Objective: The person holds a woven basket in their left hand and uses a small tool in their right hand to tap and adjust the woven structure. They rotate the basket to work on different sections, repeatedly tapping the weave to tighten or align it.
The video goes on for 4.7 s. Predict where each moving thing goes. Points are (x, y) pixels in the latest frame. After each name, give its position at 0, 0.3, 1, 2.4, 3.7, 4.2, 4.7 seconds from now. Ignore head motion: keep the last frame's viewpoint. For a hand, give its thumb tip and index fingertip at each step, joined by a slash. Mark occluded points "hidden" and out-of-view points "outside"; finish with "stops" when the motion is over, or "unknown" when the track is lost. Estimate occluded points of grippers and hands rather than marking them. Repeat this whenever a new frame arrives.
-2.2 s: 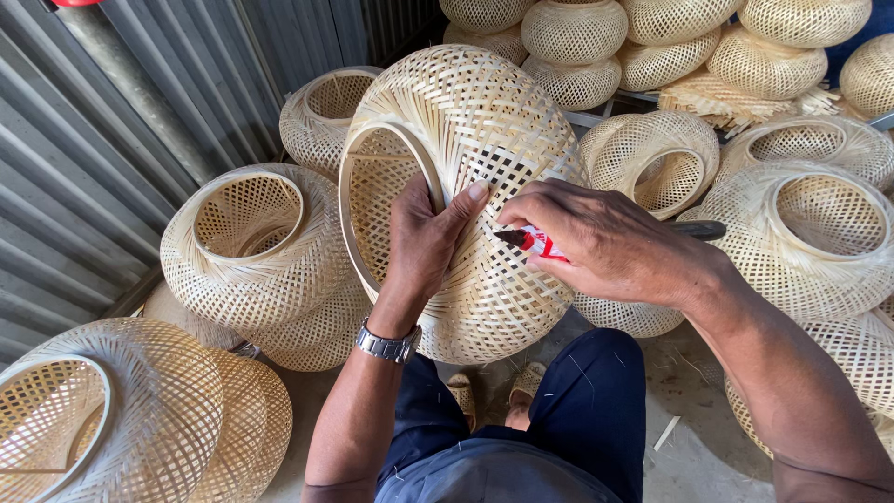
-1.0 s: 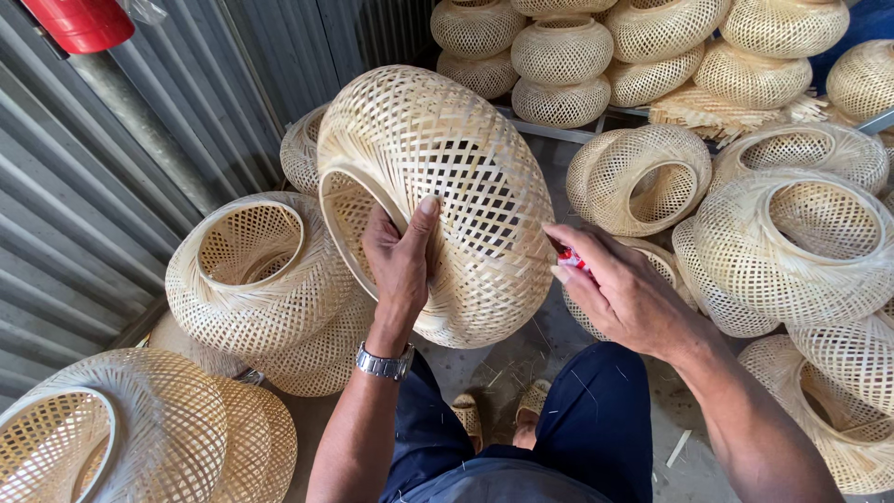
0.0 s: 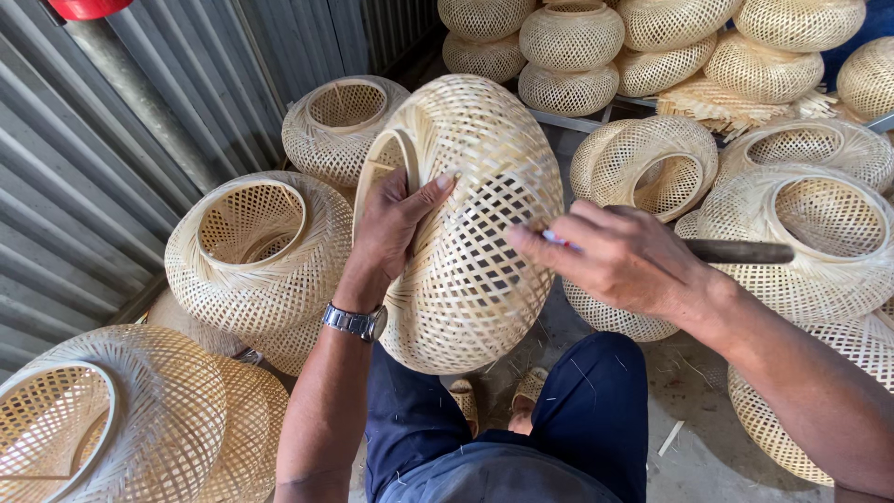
round woven bamboo basket: (458, 224) (474, 208) (473, 172) (486, 210) (497, 212) (507, 216) (508, 216)
knife with red-and-white wrapped grip: (615, 245) (653, 191) (622, 245) (574, 241) (602, 248) (588, 250) (586, 260)
left hand: (443, 181)/(448, 178) (431, 178)/(441, 171) (419, 197)/(423, 168) (404, 173)/(432, 181) (406, 179)/(445, 187) (414, 185)/(451, 190) (420, 180)/(453, 184)
right hand: (553, 250)/(512, 235) (614, 192)/(638, 131) (600, 192)/(570, 173) (532, 271)/(522, 188) (546, 281)/(545, 187) (540, 289)/(526, 198) (539, 293)/(524, 204)

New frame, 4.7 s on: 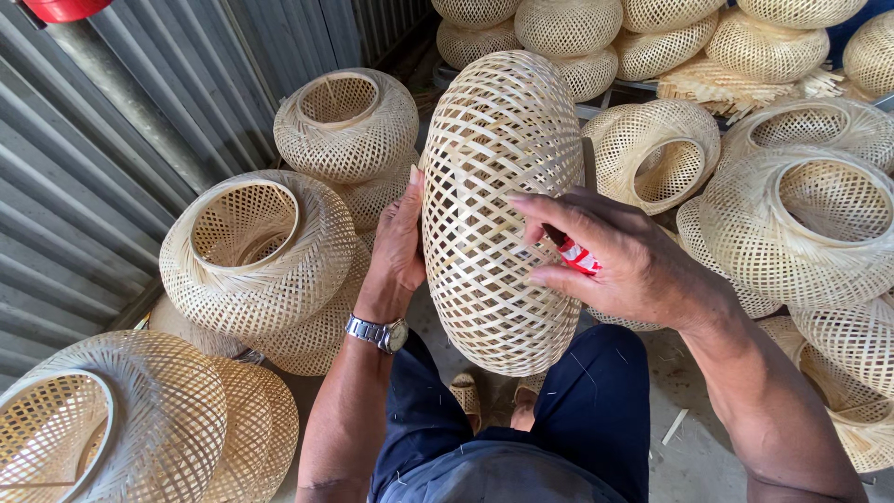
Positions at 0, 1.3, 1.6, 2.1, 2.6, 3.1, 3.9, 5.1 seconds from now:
round woven bamboo basket: (503, 212) (497, 215) (492, 220) (478, 208) (454, 203) (450, 193) (459, 184) (471, 219)
knife with red-and-white wrapped grip: (581, 257) (577, 249) (582, 240) (577, 240) (560, 248) (610, 328) (603, 256) (594, 256)
left hand: (413, 177)/(446, 180) (424, 171)/(444, 181) (426, 170)/(449, 183) (434, 170)/(445, 162) (435, 165)/(432, 153) (392, 165)/(404, 181) (373, 195)/(399, 179) (372, 207)/(405, 195)
right hand: (534, 290)/(516, 201) (537, 269)/(522, 198) (543, 255)/(534, 185) (536, 249)/(528, 184) (527, 262)/(517, 192) (595, 285)/(591, 240) (558, 261)/(565, 218) (544, 266)/(552, 207)

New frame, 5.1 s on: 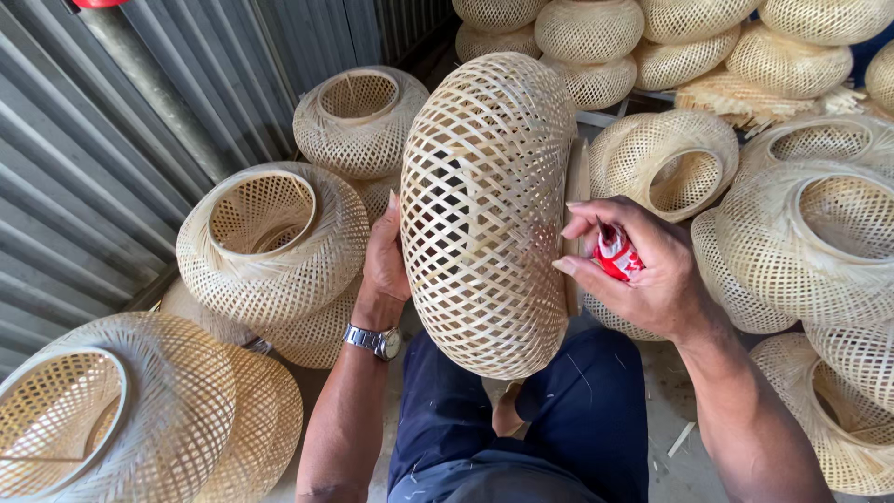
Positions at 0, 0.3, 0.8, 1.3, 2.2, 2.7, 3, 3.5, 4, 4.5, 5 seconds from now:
round woven bamboo basket: (489, 215) (494, 231) (519, 295) (519, 308) (521, 296) (518, 293) (515, 298) (508, 303) (489, 294) (466, 276) (451, 280)
knife with red-and-white wrapped grip: (617, 256) (604, 295) (624, 378) (602, 362) (645, 392) (643, 402) (640, 408) (608, 397) (612, 373) (626, 352) (596, 306)
left hand: (392, 199)/(425, 188) (394, 210)/(434, 203) (421, 251)/(461, 250) (427, 257)/(464, 257) (425, 246)/(461, 253) (428, 244)/(460, 242) (443, 251)/(459, 247) (448, 250)/(466, 241) (456, 256)/(463, 237) (453, 242)/(453, 232) (431, 306)/(420, 269)
right hand: (565, 264)/(577, 204) (545, 315)/(552, 249) (564, 389)/(572, 335) (556, 383)/(558, 328) (586, 373)/(605, 351) (582, 383)/(598, 360) (579, 394)/(592, 369) (560, 391)/(563, 360) (565, 376)/(572, 334) (569, 347)/(588, 296) (563, 339)/(559, 247)

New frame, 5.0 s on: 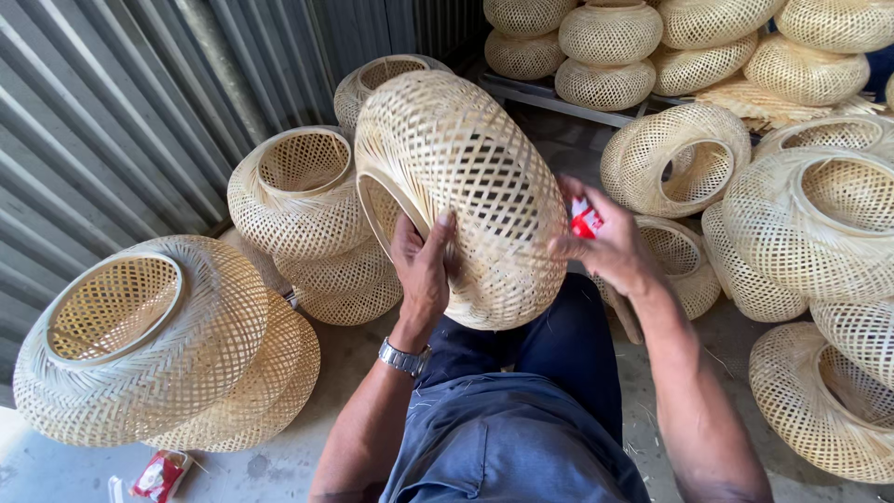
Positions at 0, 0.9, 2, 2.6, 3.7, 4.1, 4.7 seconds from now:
round woven bamboo basket: (462, 200) (469, 220) (453, 204) (476, 187) (471, 185) (474, 179) (455, 161)
knife with red-and-white wrapped grip: (590, 226) (598, 288) (549, 269) (628, 275) (607, 250) (570, 254) (572, 250)
left hand: (444, 217)/(436, 195) (410, 189)/(430, 191) (451, 181)/(454, 166) (441, 181)/(445, 164) (432, 206)/(434, 179) (455, 221)/(449, 190) (474, 234)/(454, 198)
right hand: (558, 247)/(559, 182) (550, 285)/(577, 238) (529, 264)/(541, 231) (583, 265)/(595, 237) (557, 245)/(578, 205) (527, 251)/(546, 207) (529, 242)/(545, 198)

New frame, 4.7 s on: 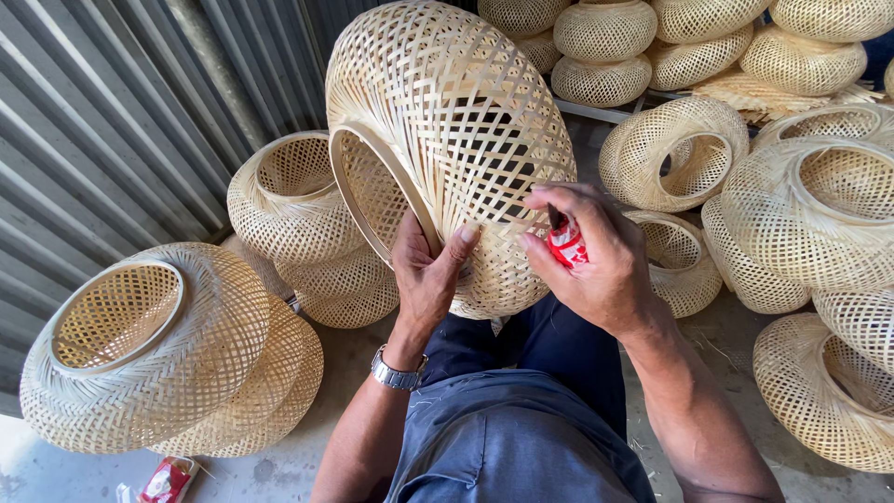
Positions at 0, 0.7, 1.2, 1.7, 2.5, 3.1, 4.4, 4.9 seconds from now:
round woven bamboo basket: (451, 159) (447, 166) (450, 175) (462, 173) (462, 169) (468, 169) (486, 157) (516, 147)
knife with red-and-white wrapped grip: (567, 245) (582, 246) (582, 246) (550, 239) (544, 246) (592, 223) (609, 240) (621, 240)
left hand: (471, 231)/(451, 197) (461, 229)/(433, 196) (458, 231)/(433, 199) (479, 236)/(455, 187) (471, 234)/(456, 195) (474, 232)/(442, 188) (472, 289)/(439, 208) (427, 140)/(457, 139)
right hand: (525, 237)/(539, 193) (531, 237)/(551, 194) (534, 233)/(552, 194) (515, 260)/(504, 212) (519, 268)/(512, 223) (543, 231)/(570, 180) (599, 250)/(579, 179) (599, 253)/(599, 194)

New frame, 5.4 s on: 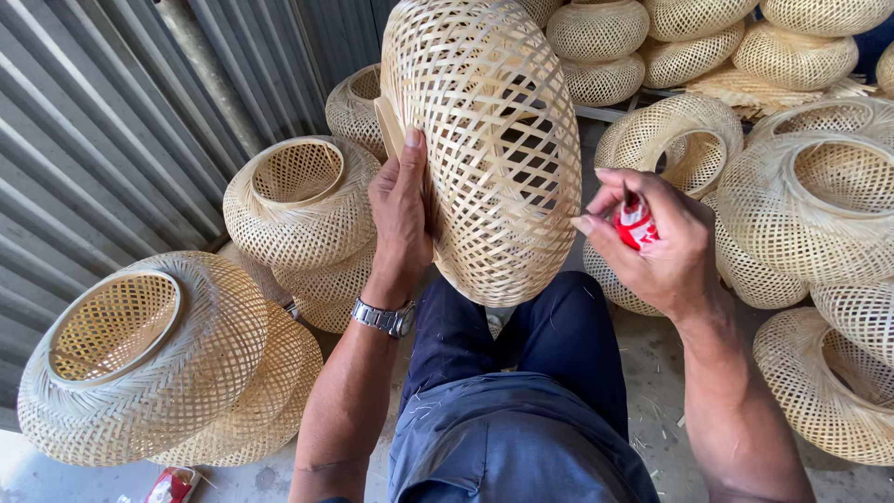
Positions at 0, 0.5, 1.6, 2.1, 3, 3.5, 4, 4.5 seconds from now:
round woven bamboo basket: (481, 151) (469, 145) (466, 149) (480, 150) (482, 160) (481, 173) (487, 175) (475, 190)
knife with red-and-white wrapped grip: (637, 226) (573, 195) (552, 216) (630, 196) (579, 219) (602, 216) (573, 219) (556, 240)
left hand: (407, 143)/(436, 138) (420, 147)/(444, 149) (435, 161)/(449, 167) (460, 197)/(445, 168) (458, 206)/(447, 179) (459, 214)/(447, 184) (462, 217)/(454, 191) (473, 208)/(456, 208)
right hand: (582, 220)/(605, 175) (528, 204)/(535, 152) (514, 225)/(511, 185) (563, 214)/(582, 148) (535, 245)/(544, 186) (546, 246)/(553, 175) (538, 249)/(540, 187) (522, 262)/(512, 213)

